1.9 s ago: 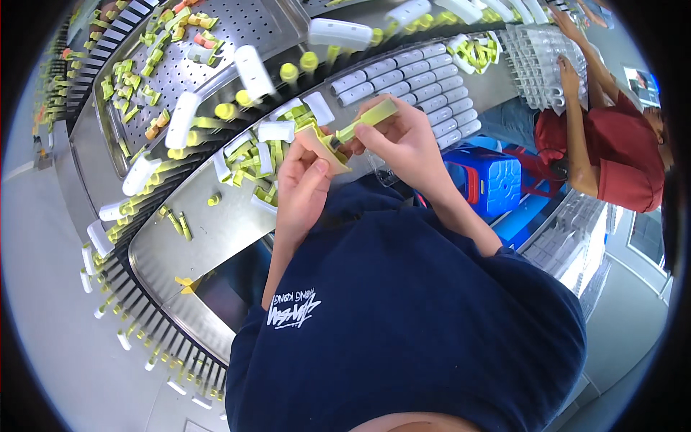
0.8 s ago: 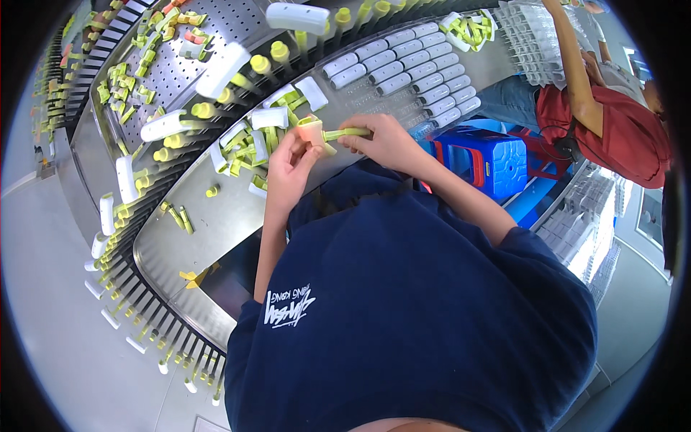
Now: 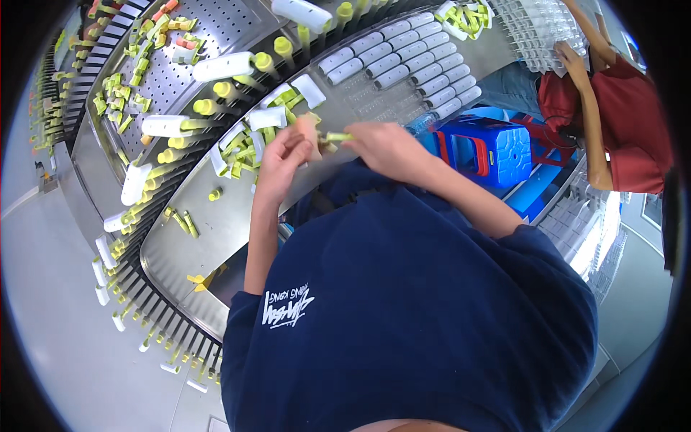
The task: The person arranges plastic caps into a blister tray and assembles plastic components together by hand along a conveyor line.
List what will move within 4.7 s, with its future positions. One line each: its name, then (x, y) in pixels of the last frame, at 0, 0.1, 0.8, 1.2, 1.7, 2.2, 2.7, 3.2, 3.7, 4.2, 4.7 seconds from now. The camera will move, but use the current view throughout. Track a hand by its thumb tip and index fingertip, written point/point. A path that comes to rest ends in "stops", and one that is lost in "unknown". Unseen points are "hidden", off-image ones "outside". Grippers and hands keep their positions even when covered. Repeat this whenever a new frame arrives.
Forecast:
pink and yellow-green holder head: (308, 134) (296, 130) (313, 127) (317, 125) (300, 116) (320, 109) outside hidden hidden hidden hidden
yellow-green stem with black tip: (338, 137) (348, 125) (336, 135) (341, 136) (338, 116) hidden hidden hidden hidden hidden hidden
white plastic cap: (392, 77) (392, 77) (392, 77) (392, 77) (392, 77) (392, 77) (392, 77) (392, 77) (374, 80) (417, 39) (429, 39)
white plastic cap: (344, 71) (344, 71) (344, 71) (344, 71) (344, 71) (344, 71) (344, 71) (344, 71) (340, 68) (363, 26) outside
left hand: (306, 140)/(307, 122) (301, 139)/(303, 119) (318, 146)/(313, 116) (317, 136)/(318, 116) (302, 123)/(306, 109) (325, 116)/(312, 105) outside/(209, 0) (341, 89)/(336, 73) (338, 73)/(340, 61) (368, 34)/(358, 10) outside
right hand: (349, 143)/(352, 136) (354, 138)/(356, 134) (342, 130)/(339, 153) (333, 129)/(331, 150) (340, 110)/(336, 119) outside outside (409, 92)/(407, 83) (378, 83)/(371, 76) (423, 37)/(412, 34) (432, 34)/(422, 34)

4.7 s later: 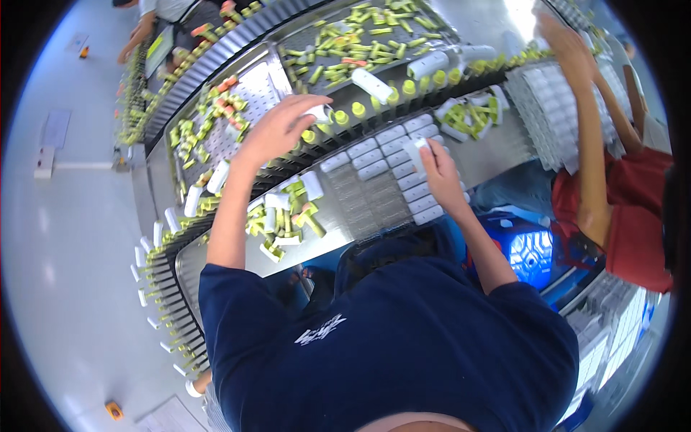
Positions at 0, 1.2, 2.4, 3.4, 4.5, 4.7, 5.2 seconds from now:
white plastic cap: (418, 154) (385, 165) (391, 187) (390, 187) (389, 187) (342, 193) (353, 202)
left hand: (313, 119)/(326, 102) (367, 173)/(360, 158) (365, 165)/(362, 153) stops
right hand: (420, 150)/(416, 145) (378, 168)/(387, 158) (385, 186)/(395, 176) (384, 186)/(395, 175) (382, 187)/(394, 178) (335, 198)/(347, 171) (175, 398)/(150, 390)

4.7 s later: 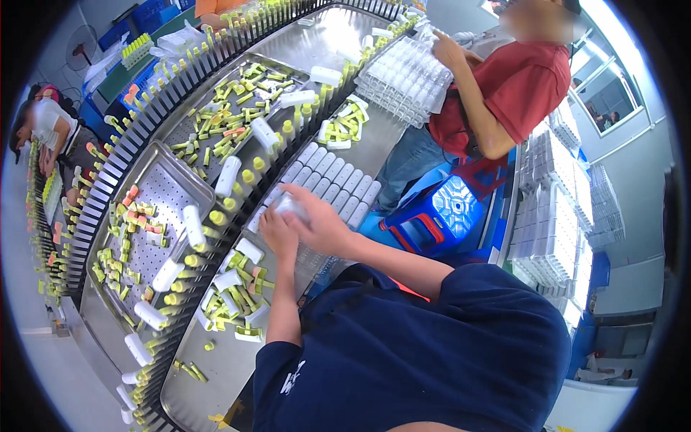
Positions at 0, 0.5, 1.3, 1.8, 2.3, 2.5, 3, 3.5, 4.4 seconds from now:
white plastic cap: (289, 207) (299, 221) (310, 237) (242, 313) (168, 385) (286, 375) (223, 385) (258, 258) (319, 229)
right hand: (285, 219)/(282, 194) outside (299, 229)/(294, 230) (264, 394)/(186, 273) outside/(162, 420) outside/(118, 381) outside/(88, 368) (250, 277)/(241, 254) (311, 231)/(310, 221)

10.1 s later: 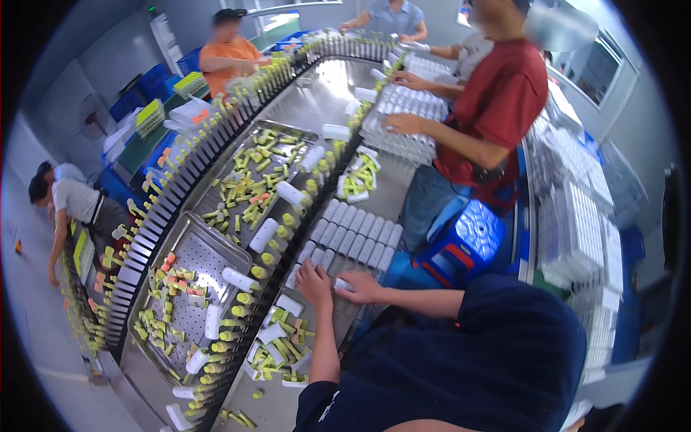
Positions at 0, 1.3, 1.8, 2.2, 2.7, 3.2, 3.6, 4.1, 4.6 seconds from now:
white plastic cap: (343, 286) (349, 278) (349, 280) (341, 282) (348, 275) (346, 283) (339, 280) (345, 294) (353, 314)
T-shaped yellow-green holder with pink ends: (301, 330) (301, 330) (301, 330) (301, 330) (301, 330) (301, 330) (295, 327) (336, 325) (357, 321)
left hand: (318, 266)/(308, 260) (323, 258)/(311, 254) (324, 260)/(313, 256) (319, 269)/(308, 263) (306, 281)/(290, 277) (294, 336)/(285, 339) (293, 328)/(289, 335) (327, 332)/(321, 331) (342, 328)/(341, 324)
right hand: (338, 294)/(337, 280) (343, 285)/(342, 273) (343, 286)/(343, 276) (341, 293)/(340, 283) (329, 295)/(325, 286) (333, 292)/(328, 285) (328, 278)/(323, 273) (329, 292)/(322, 288) (337, 310)/(328, 315)

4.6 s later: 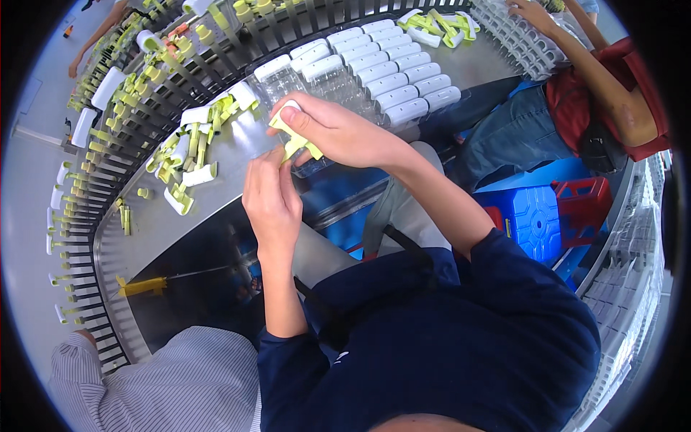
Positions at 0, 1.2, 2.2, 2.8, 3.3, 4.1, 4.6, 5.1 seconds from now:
white plastic cap: (294, 121) (245, 104) (256, 90) (274, 57) stops
T-shaped yellow-green holder with pink ends: (294, 143) (240, 115) (253, 100) (273, 65) stops
left hand: (283, 164)/(283, 150) (229, 141)/(224, 136) (249, 124)/(245, 125) (219, 117)/(209, 112) (94, 19)/outside unknown
right hand: (284, 111)/(274, 124) outside outside outside outside (593, 63)/(589, 57) (611, 101)/(606, 90) (580, 69)/(569, 52)

